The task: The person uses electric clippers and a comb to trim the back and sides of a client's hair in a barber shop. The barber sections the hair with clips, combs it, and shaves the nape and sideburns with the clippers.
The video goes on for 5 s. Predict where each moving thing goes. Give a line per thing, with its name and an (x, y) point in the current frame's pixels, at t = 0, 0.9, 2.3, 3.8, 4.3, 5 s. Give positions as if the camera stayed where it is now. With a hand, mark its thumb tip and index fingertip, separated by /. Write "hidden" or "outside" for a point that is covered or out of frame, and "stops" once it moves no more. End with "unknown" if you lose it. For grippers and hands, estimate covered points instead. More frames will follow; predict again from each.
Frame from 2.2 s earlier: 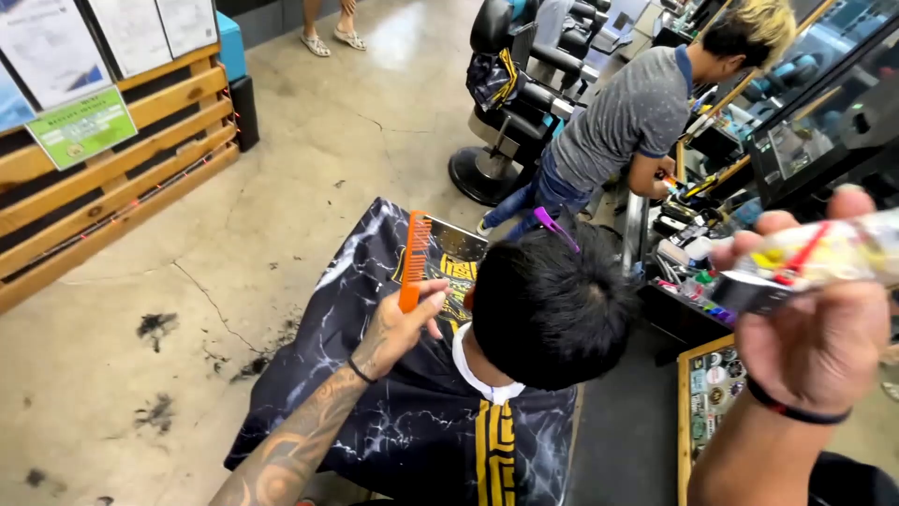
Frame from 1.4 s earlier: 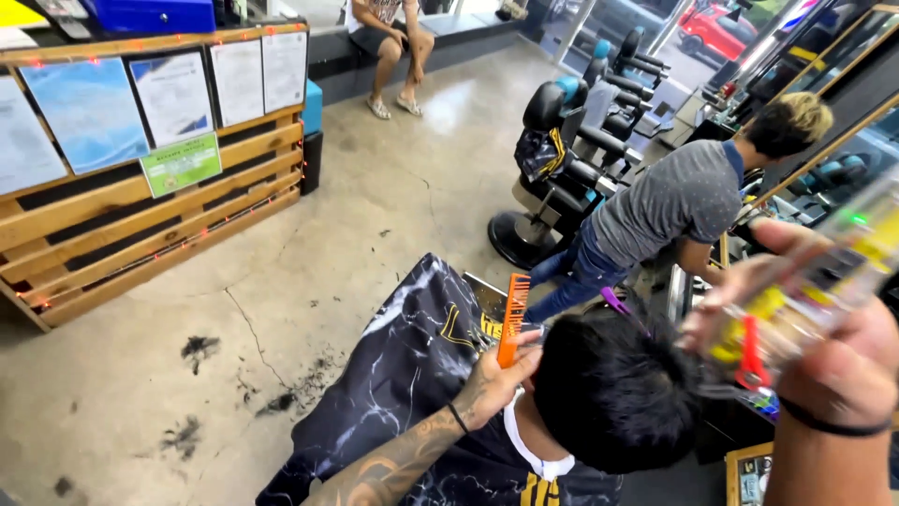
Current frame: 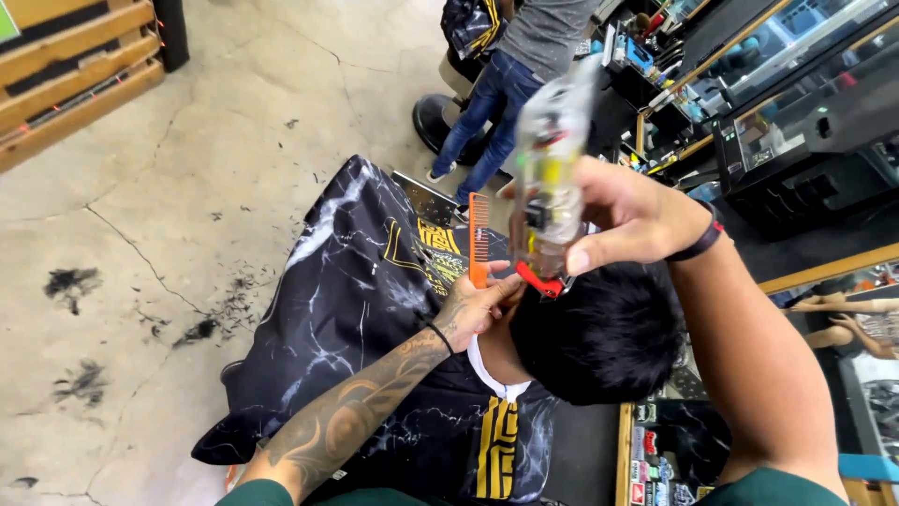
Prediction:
clear electric hair clippers: (551, 176) (459, 228) (474, 213) (475, 215) (484, 211) (501, 202)
orange comb: (479, 240) (483, 216) (484, 272) (489, 277) (490, 267) (490, 257)
left hand: (518, 277)/(508, 265) (524, 282)/(515, 290) (529, 286)/(516, 296) (527, 299)/(518, 297) (527, 294)/(518, 291) (528, 294)/(524, 289)
right hand: (573, 269)/(515, 200) (487, 269)/(462, 247) (494, 254)/(470, 226) (491, 256)/(472, 212) (503, 250)/(485, 214) (516, 241)/(500, 206)

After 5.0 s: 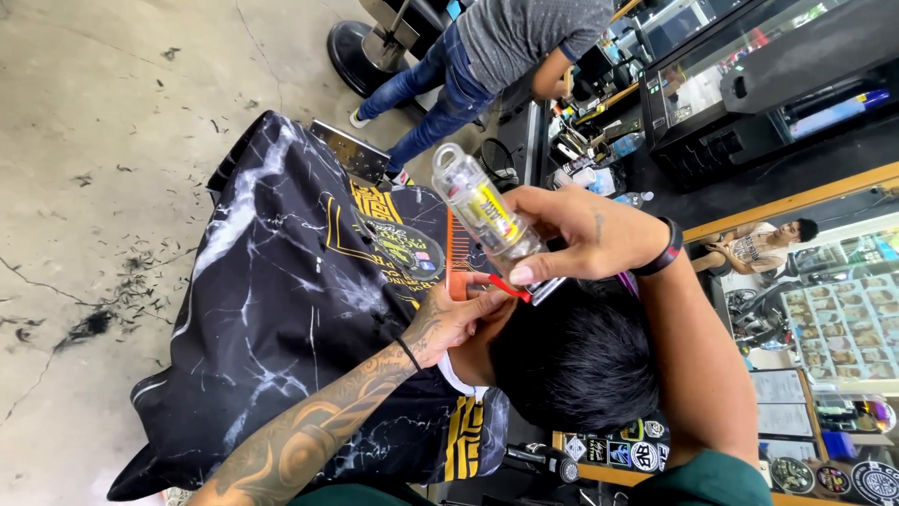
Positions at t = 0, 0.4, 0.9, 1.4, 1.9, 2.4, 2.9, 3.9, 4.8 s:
clear electric hair clippers: (492, 221) (483, 209) (489, 231) (479, 229) (507, 216) (483, 225) (519, 210) (491, 212) (496, 215)
right hand: (514, 271)/(488, 221) (499, 264)/(480, 205) (513, 292)/(489, 240) (500, 275)/(480, 220) (529, 273)/(504, 226) (505, 270)/(483, 218) (542, 276)/(514, 225) (506, 260)/(491, 204) (513, 264)/(492, 216)

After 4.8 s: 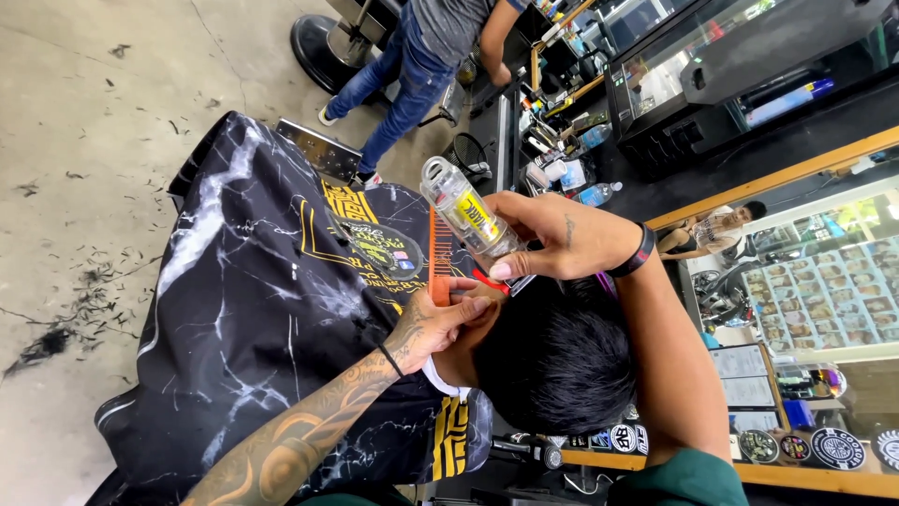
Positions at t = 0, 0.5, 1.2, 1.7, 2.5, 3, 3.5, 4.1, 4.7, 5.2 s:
clear electric hair clippers: (473, 218) (472, 212) (455, 265) (446, 253) (423, 292) outside outside (317, 494) (370, 504) (342, 405)
orange comb: (440, 254) (441, 253) (436, 281) (439, 273) (432, 225) (379, 340) (321, 497) (267, 481) (350, 342) (392, 284)
left hand: (488, 299)/(478, 287) (484, 301)/(474, 287) (481, 299)/(466, 301) (485, 294)/(465, 289) (482, 288)/(473, 294) (411, 401)/(416, 400) outside (216, 505)/(256, 483) (386, 301)/(405, 313) (430, 272)/(446, 289)
right hand: (493, 267)/(470, 219) (487, 260)/(471, 207) (487, 318)/(453, 263) (471, 299)/(442, 235) (458, 329)/(420, 269) outside outside (328, 480)/(348, 447) (385, 491)/(412, 497) (363, 403)/(386, 424)

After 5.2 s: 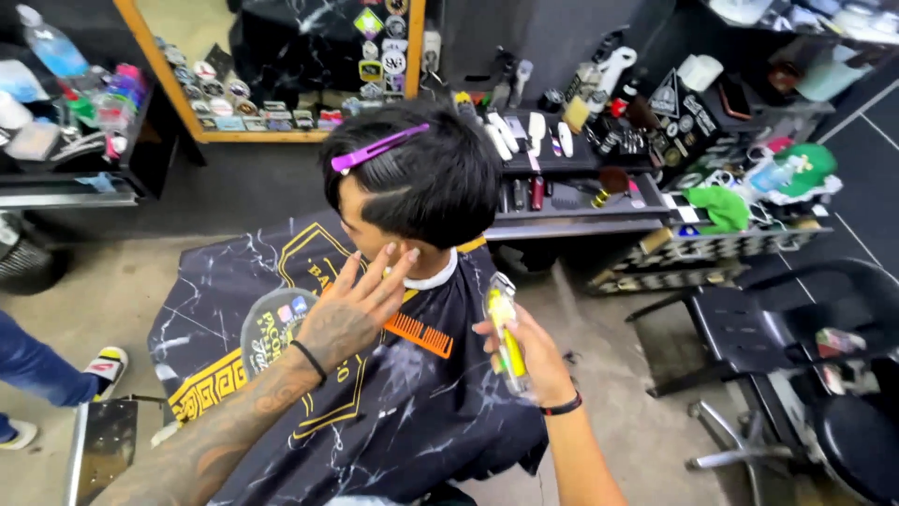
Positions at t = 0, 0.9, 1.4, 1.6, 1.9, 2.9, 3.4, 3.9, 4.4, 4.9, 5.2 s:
clear electric hair clippers: (506, 337) (474, 301) (472, 306) (488, 296) (481, 305) (460, 316) (457, 319) (451, 315) (446, 312) (433, 309) (429, 312)
orange comb: (414, 333) (414, 329) (415, 329) (415, 329) (415, 328) (415, 326) (411, 323) (405, 320) (401, 318) stops
right hand: (508, 324)/(502, 300) (460, 313)/(498, 262) (452, 315)/(491, 266) (468, 305)/(508, 258) (463, 310)/(499, 261) (439, 318)/(490, 273) (435, 318)/(493, 276) (427, 316)/(491, 278) (420, 313)/(487, 276) (407, 312)/(475, 275) (404, 313)/(472, 277)

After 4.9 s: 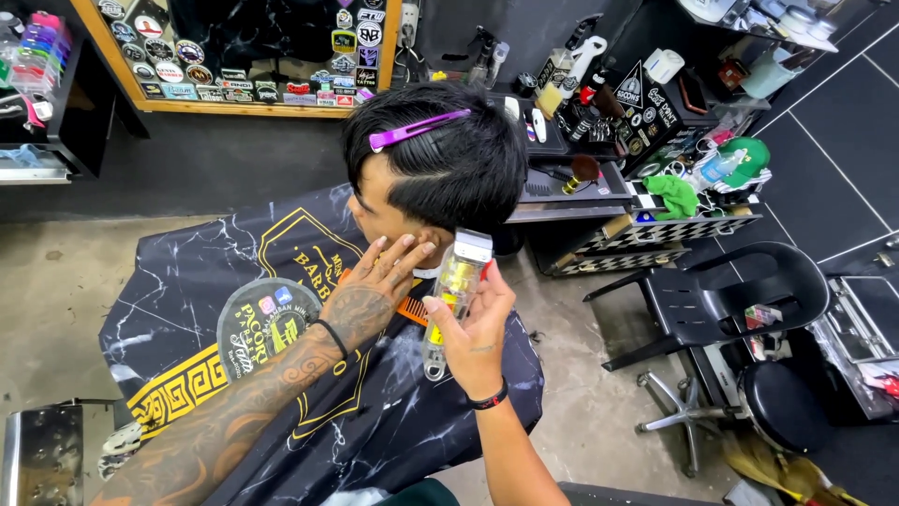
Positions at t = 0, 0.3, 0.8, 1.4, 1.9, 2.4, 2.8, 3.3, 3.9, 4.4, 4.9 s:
clear electric hair clippers: (454, 301) (450, 305) (448, 301) (430, 304) (431, 303) (450, 299) (445, 297) (430, 295) (485, 300) (480, 308) (464, 314)
orange comb: (409, 308) (409, 308) (407, 308) (402, 309) (346, 277) (409, 309) (408, 307) (347, 279) (425, 317) (427, 317) (418, 313)
right hand: (429, 305)/(494, 266) (426, 307)/(491, 268) (423, 305)/(488, 266) (408, 307)/(471, 266) (406, 307)/(473, 267) (419, 303)/(491, 264) (413, 300)/(487, 260) (402, 301)/(473, 263) (471, 297)/(515, 262) (468, 306)/(508, 266) (449, 307)/(495, 268)

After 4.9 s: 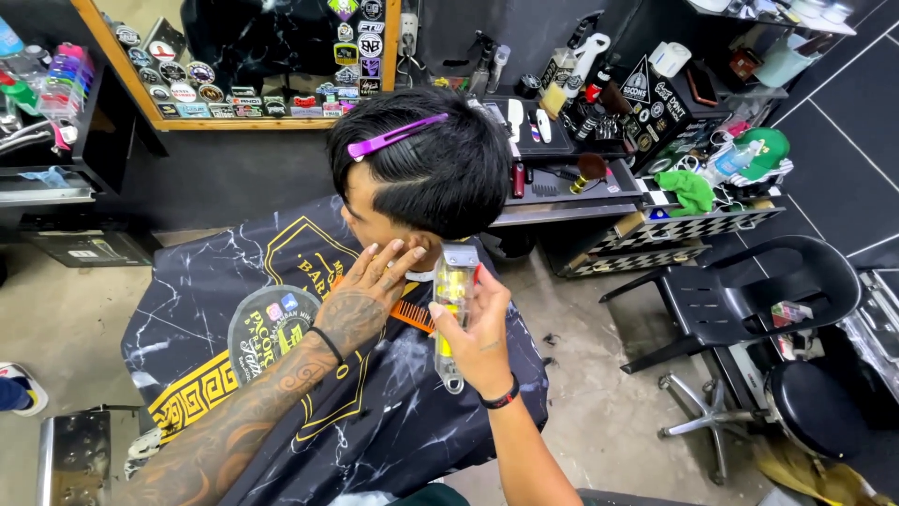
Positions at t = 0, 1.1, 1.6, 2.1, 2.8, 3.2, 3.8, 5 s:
clear electric hair clippers: (452, 315) (577, 349) (571, 278) (526, 257) (529, 240) (539, 215) (521, 199) (529, 229)
orange comb: (410, 315) (378, 292) (483, 243) (443, 365) (556, 145) (423, 70) (376, 74) (380, 69)
left hand: (398, 289)/(407, 271) (352, 314)/(349, 288) (445, 283)/(447, 271) (441, 403)/(430, 417) (563, 211)/(569, 177) (462, 143)/(414, 151) (430, 143)/(358, 130) (435, 133)/(367, 129)
right hand: (437, 309)/(483, 269) (597, 335)/(575, 313) (569, 275)/(564, 255) (528, 280)/(525, 229) (541, 257)/(518, 224) (555, 233)/(527, 206) (535, 218)/(514, 186) (535, 249)/(520, 210)

